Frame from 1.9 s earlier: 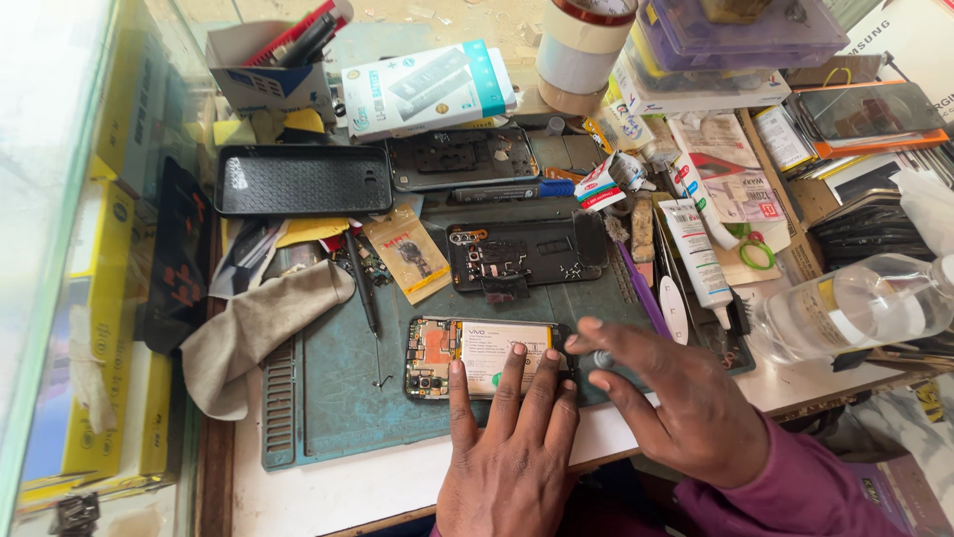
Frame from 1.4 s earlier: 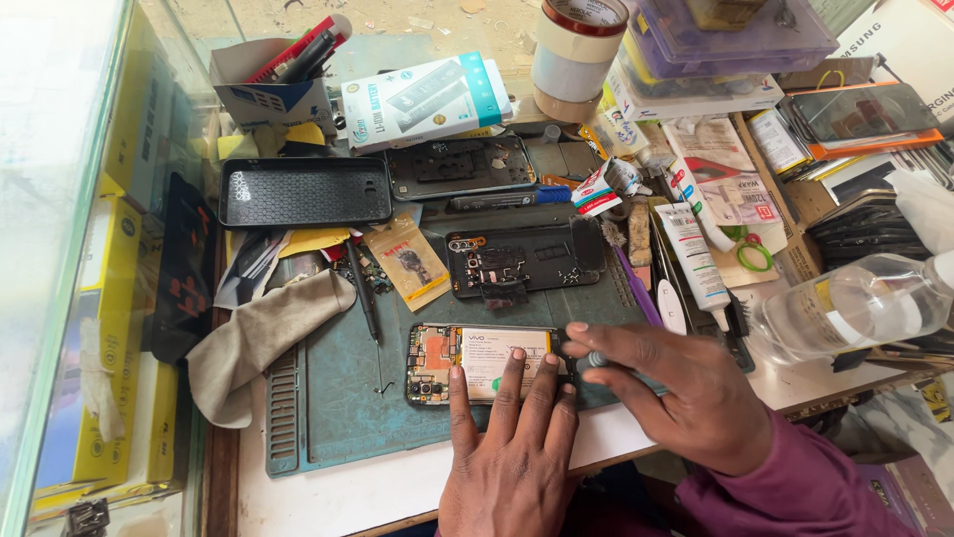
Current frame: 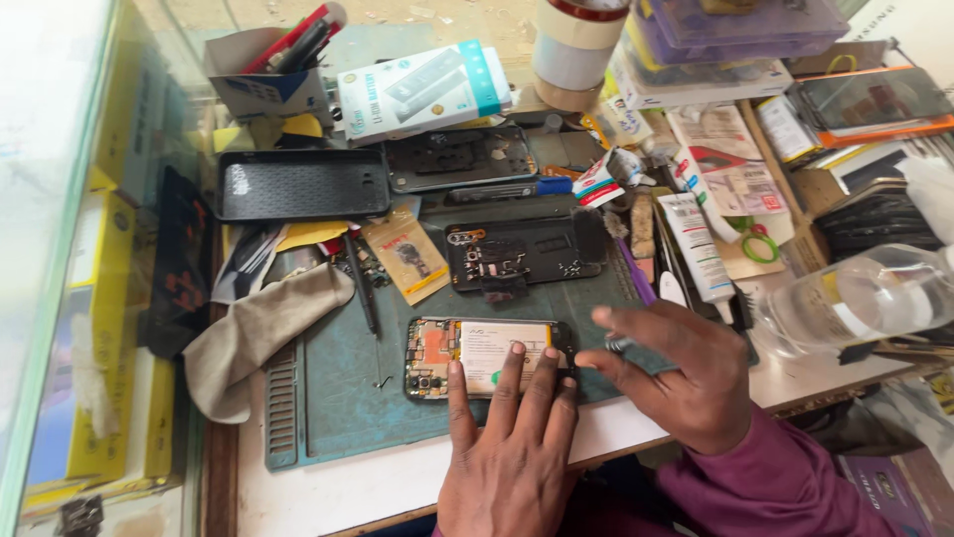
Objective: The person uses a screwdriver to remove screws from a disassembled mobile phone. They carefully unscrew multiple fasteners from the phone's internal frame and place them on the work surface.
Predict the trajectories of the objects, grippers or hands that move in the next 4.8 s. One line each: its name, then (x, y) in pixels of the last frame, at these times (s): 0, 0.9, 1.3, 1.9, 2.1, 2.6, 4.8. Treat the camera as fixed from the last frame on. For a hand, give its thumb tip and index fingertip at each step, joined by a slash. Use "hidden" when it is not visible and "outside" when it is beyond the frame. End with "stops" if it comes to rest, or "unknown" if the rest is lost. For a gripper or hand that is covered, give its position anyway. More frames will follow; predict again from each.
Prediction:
silver precision screwdriver: (613, 343) (597, 356) (701, 260) (595, 220) (591, 220) (590, 223) hidden
left hand: (569, 445)/(565, 381) (577, 456)/(562, 380) (599, 481)/(566, 386) (580, 469)/(566, 384) (589, 473)/(562, 385) (591, 472)/(564, 388) unknown
right hand: (592, 359)/(605, 291) (593, 381)/(595, 323) (669, 275)/(728, 199) (574, 240)/(590, 165) stops

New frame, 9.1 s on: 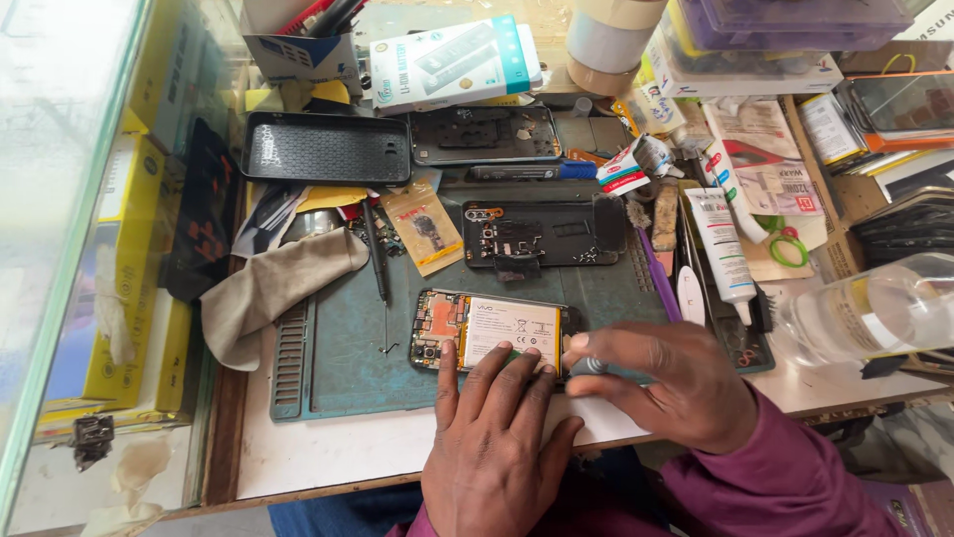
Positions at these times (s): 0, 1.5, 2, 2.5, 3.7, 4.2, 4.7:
silver precision screwdriver: (590, 364) (626, 220) (600, 328) (595, 341) (608, 355) stops
left hand: (572, 425)/(547, 369) (570, 427)/(541, 368) (545, 411)/(533, 373) (539, 407)/(537, 391) stops
right hand: (576, 396)/(582, 327) (605, 241)/(628, 176) (594, 353)/(604, 266) (594, 367)/(604, 282) (609, 377)/(636, 300) stops

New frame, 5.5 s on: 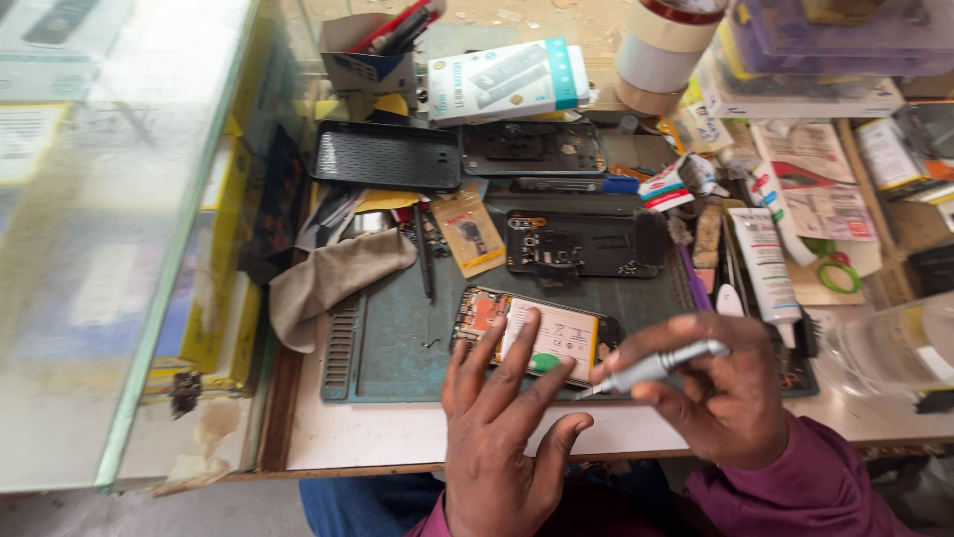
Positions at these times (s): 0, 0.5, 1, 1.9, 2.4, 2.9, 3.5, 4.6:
silver precision screwdriver: (650, 368) (654, 292) (644, 292) (635, 287) (638, 281) (634, 292) (628, 283) (627, 248)
left hand: (587, 419)/(573, 372) (646, 470)/(594, 372) (638, 462)/(596, 379) (601, 427)/(572, 375) (599, 426)/(575, 372) (598, 428)/(574, 376) (598, 428)/(573, 375) (594, 437)/(575, 385)
right hand: (649, 383)/(686, 310) (640, 310)/(655, 245) (630, 313)/(645, 250) (614, 314)/(623, 246) (625, 310)/(637, 240) (615, 309)/(628, 241) (615, 313)/(617, 244) (611, 263)/(582, 195)

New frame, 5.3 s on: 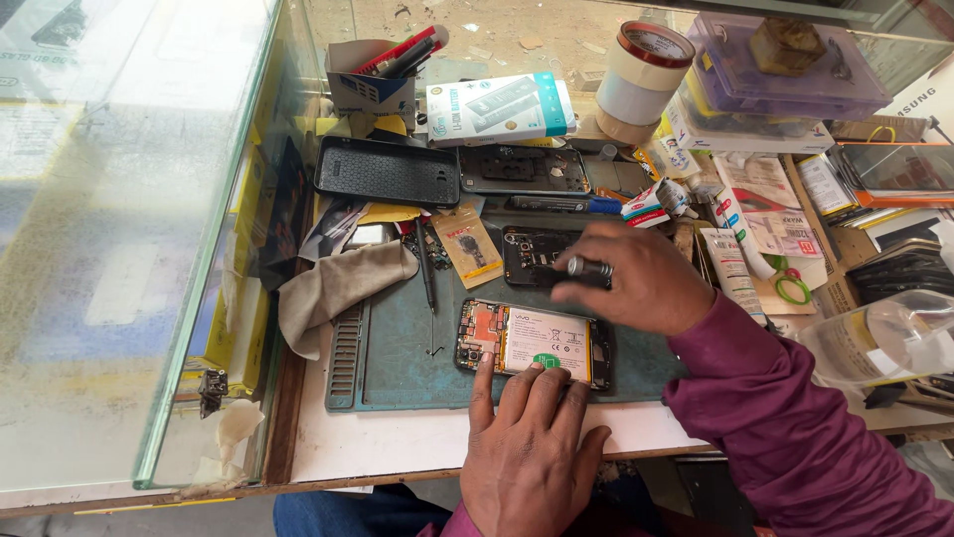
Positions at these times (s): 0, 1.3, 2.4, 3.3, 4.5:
silver precision screwdriver: (589, 270) (633, 236) (542, 349) (543, 335) (641, 209)
opened phone with white battery: (534, 345) (534, 346) (527, 341) (532, 340) (555, 354)
black motherboard cover plate: (546, 260) (542, 243) (484, 334) (483, 326) (512, 351)
left hand: (600, 436)/(578, 383) (537, 429)/(510, 373) (476, 392)/(454, 344) (539, 429)/(486, 340) (576, 448)/(512, 360)
right hand: (562, 292)/(567, 269) (584, 246)/(577, 239) (520, 374)/(509, 348) (519, 349)/(499, 315) (613, 218)/(603, 207)

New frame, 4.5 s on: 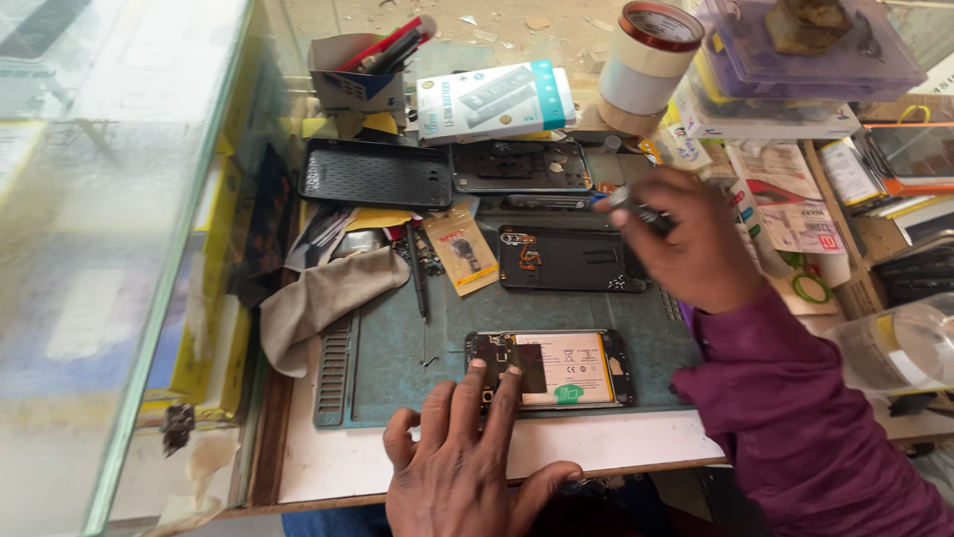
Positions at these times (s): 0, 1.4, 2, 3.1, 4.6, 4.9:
silver precision screwdriver: (639, 210) (529, 343) (537, 338) (531, 330) (531, 340) (528, 341)
small orange flex cable: (528, 254) (501, 348) (498, 359) (487, 344) stops
left hand: (571, 470)/(503, 375) (555, 452)/(496, 373) (552, 451)/(496, 370) (556, 452)/(483, 356) (552, 449)/(479, 357) (552, 445)/(478, 360)
right hand: (609, 221)/(598, 209) (529, 350)/(504, 333) (540, 350)/(515, 333) (532, 346)/(503, 326) stops

